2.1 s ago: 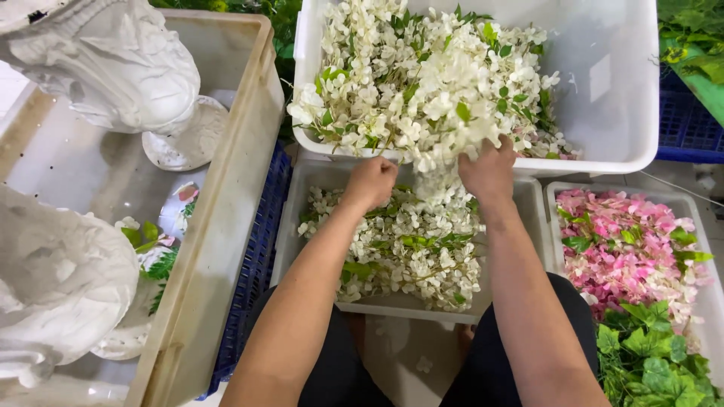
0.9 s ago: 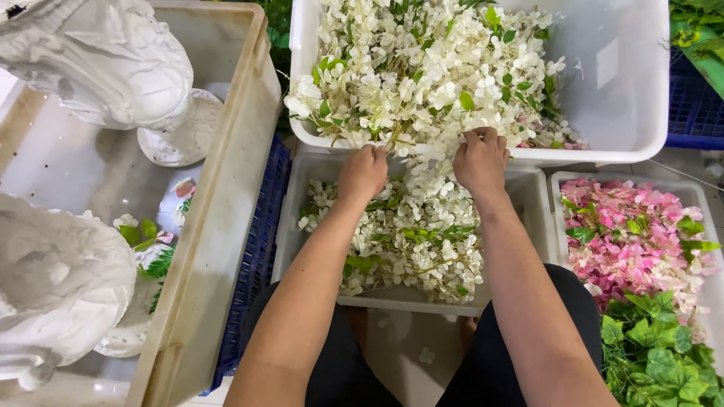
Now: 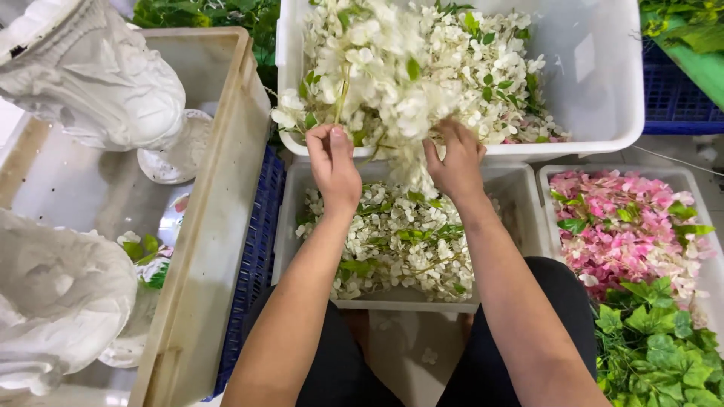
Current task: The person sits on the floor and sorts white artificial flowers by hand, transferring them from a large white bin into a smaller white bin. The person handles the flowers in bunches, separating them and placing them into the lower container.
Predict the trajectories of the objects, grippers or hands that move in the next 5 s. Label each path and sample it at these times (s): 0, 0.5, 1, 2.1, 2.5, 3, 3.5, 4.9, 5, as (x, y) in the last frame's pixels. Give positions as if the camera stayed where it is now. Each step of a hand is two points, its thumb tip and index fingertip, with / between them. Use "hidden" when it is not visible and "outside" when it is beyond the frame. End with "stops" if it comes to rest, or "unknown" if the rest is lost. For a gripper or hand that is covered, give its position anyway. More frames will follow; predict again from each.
white artificial flower spray with green leaves: (385, 79) (412, 113) (427, 121) (420, 97) (432, 78) (395, 98) (405, 115) (424, 138) (423, 139)
left hand: (336, 130)/(344, 135) (403, 164)/(411, 172) (402, 177)/(404, 172) (396, 165)/(400, 155) (439, 188)/(440, 182) (380, 129)/(376, 148) (395, 167)/(394, 169) (413, 180)/(400, 170) (409, 175)/(393, 163)
right hand: (424, 142)/(433, 129) (429, 148)/(424, 152) (471, 117)/(466, 116) (456, 124)/(448, 125) (441, 126)/(434, 137) (377, 178)/(375, 161) (418, 153)/(424, 160) (404, 200)/(406, 193) (404, 195)/(404, 189)

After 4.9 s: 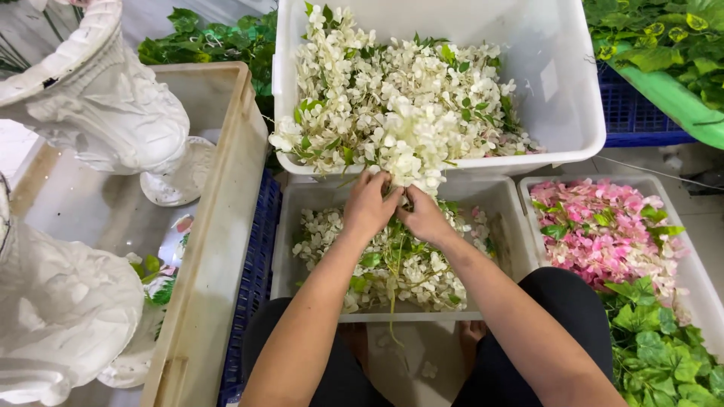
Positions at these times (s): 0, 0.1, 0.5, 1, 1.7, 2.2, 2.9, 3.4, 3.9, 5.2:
white artificial flower spray with green leaves: (409, 153) (409, 153) (411, 146) (416, 148) (417, 149) (420, 150) (419, 147) (417, 153) (417, 153) (422, 139)
left hand: (402, 190)/(390, 182) (398, 185)/(383, 176) (392, 183)/(371, 173) (386, 180)/(375, 176) (399, 195)/(399, 193) (407, 206)/(411, 200) (404, 197)/(402, 189) (410, 180)/(396, 187) (401, 185)/(401, 204) (380, 185)/(381, 178)
right hand: (395, 210)/(396, 203) (395, 205)/(394, 200) (418, 179)/(407, 176) (439, 167)/(425, 178) (400, 187)/(406, 177) (412, 183)/(410, 191) (416, 171)/(415, 173) (415, 190)/(415, 184) (408, 186)/(412, 181) (424, 172)/(429, 162)

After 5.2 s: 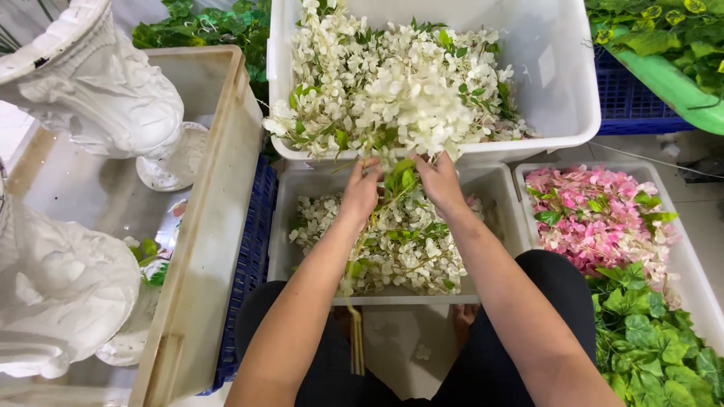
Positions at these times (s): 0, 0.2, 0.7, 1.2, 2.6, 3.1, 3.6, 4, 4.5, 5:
white artificial flower spray with green leaves: (416, 122) (421, 114) (421, 112) (416, 111) (405, 145) (396, 142) (409, 150) (400, 199) (413, 181) (395, 182)
left hand: (374, 168)/(376, 162) (390, 182)/(384, 173) (345, 160)/(355, 137) (346, 140)/(366, 142) (345, 147)/(352, 174) (339, 157)/(337, 189) (347, 147)/(344, 142) (403, 181)/(405, 189) (427, 196)/(395, 221) (380, 153)/(366, 154)
right hand: (418, 155)/(423, 146) (432, 137)/(443, 125) (438, 141)/(429, 136) (398, 171)/(410, 126) (360, 224)/(369, 149) (356, 226)/(351, 176) (384, 168)/(390, 190) (413, 139)/(412, 159) (409, 149)/(416, 132) (413, 139)/(424, 146)

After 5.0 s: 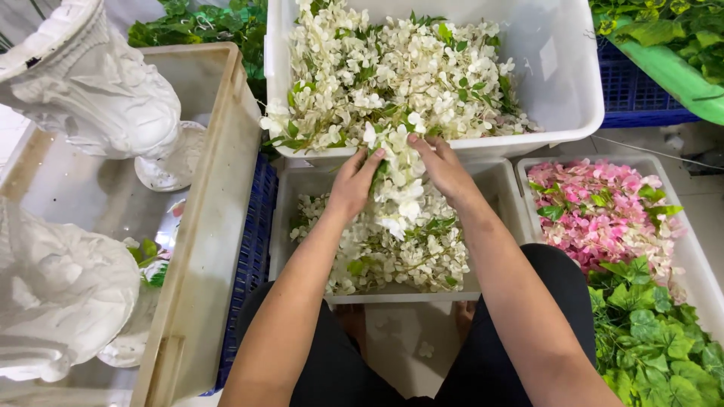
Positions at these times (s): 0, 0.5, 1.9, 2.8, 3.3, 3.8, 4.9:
white artificial flower spray with green leaves: (396, 179) (417, 158) (461, 156) (439, 193) (411, 196) (439, 160) (447, 164)
left hand: (381, 150)/(366, 151) (420, 197)/(407, 169) (369, 223)/(348, 219) (408, 212)/(404, 196) (404, 206)/(402, 182) (383, 177)/(366, 162) (437, 208)/(423, 152)
right hand: (413, 135)/(425, 142) (420, 141)/(425, 120) (483, 119)/(484, 94) (431, 150)/(421, 138) (412, 190)/(416, 187) (456, 161)/(469, 155) (456, 137)/(465, 117)

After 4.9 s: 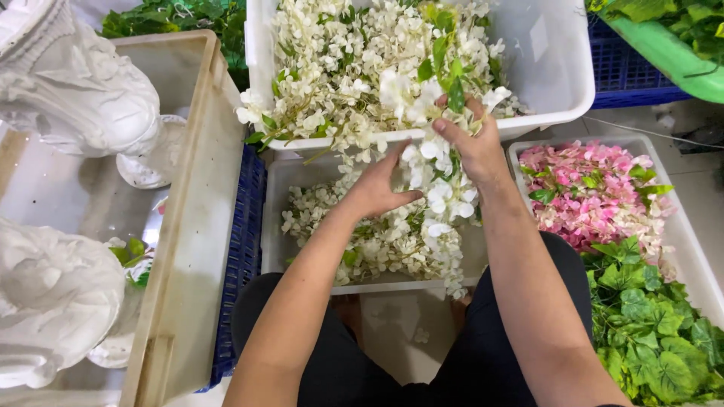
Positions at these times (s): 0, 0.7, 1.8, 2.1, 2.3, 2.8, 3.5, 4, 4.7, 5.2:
white artificial flower spray with green leaves: (436, 153) (496, 154) (385, 179) (395, 183) (401, 193) (386, 197) (392, 202) (381, 180) (394, 184) (409, 181)
left hand: (427, 197)/(411, 140) (359, 206)/(352, 202) (340, 122)/(333, 104) (351, 126)/(356, 106) (380, 144)/(391, 133) (360, 141)/(364, 140) (346, 127)/(347, 125) (342, 144)/(339, 140) (375, 131)/(383, 127) (366, 155)/(360, 157)
right hand: (444, 124)/(453, 103) (544, 82)/(574, 57) (408, 152)/(399, 133) (454, 133)/(441, 98) (410, 150)/(400, 120) (451, 114)/(446, 114) (418, 124)/(412, 126) (502, 93)/(505, 102) (398, 141)/(390, 145) (445, 109)/(448, 113)

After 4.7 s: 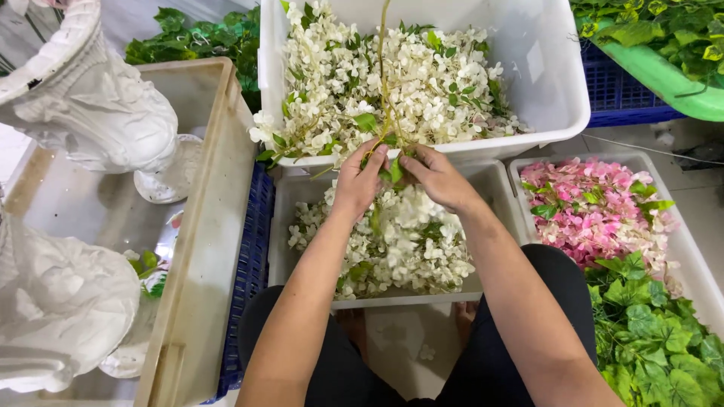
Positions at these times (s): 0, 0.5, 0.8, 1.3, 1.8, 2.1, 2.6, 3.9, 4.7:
white artificial flower spray with green leaves: (398, 198) (413, 196) (408, 192) (398, 204) (423, 184) (417, 179) (427, 187) (423, 195) (401, 196)
left hand: (380, 148)/(388, 145) (372, 171)/(366, 173) (363, 143)/(373, 141) (377, 151)/(384, 137) (384, 173)/(392, 175) (338, 169)/(333, 169) (381, 170)/(386, 172) (413, 213)/(414, 198) (405, 186)/(397, 161)
right hand: (402, 157)/(395, 161) (446, 128)/(450, 132) (414, 163)/(425, 150) (431, 144)/(419, 157) (486, 119)/(470, 134) (505, 114)/(491, 131) (466, 124)/(455, 132) (461, 130)/(452, 123) (395, 179)/(392, 170)

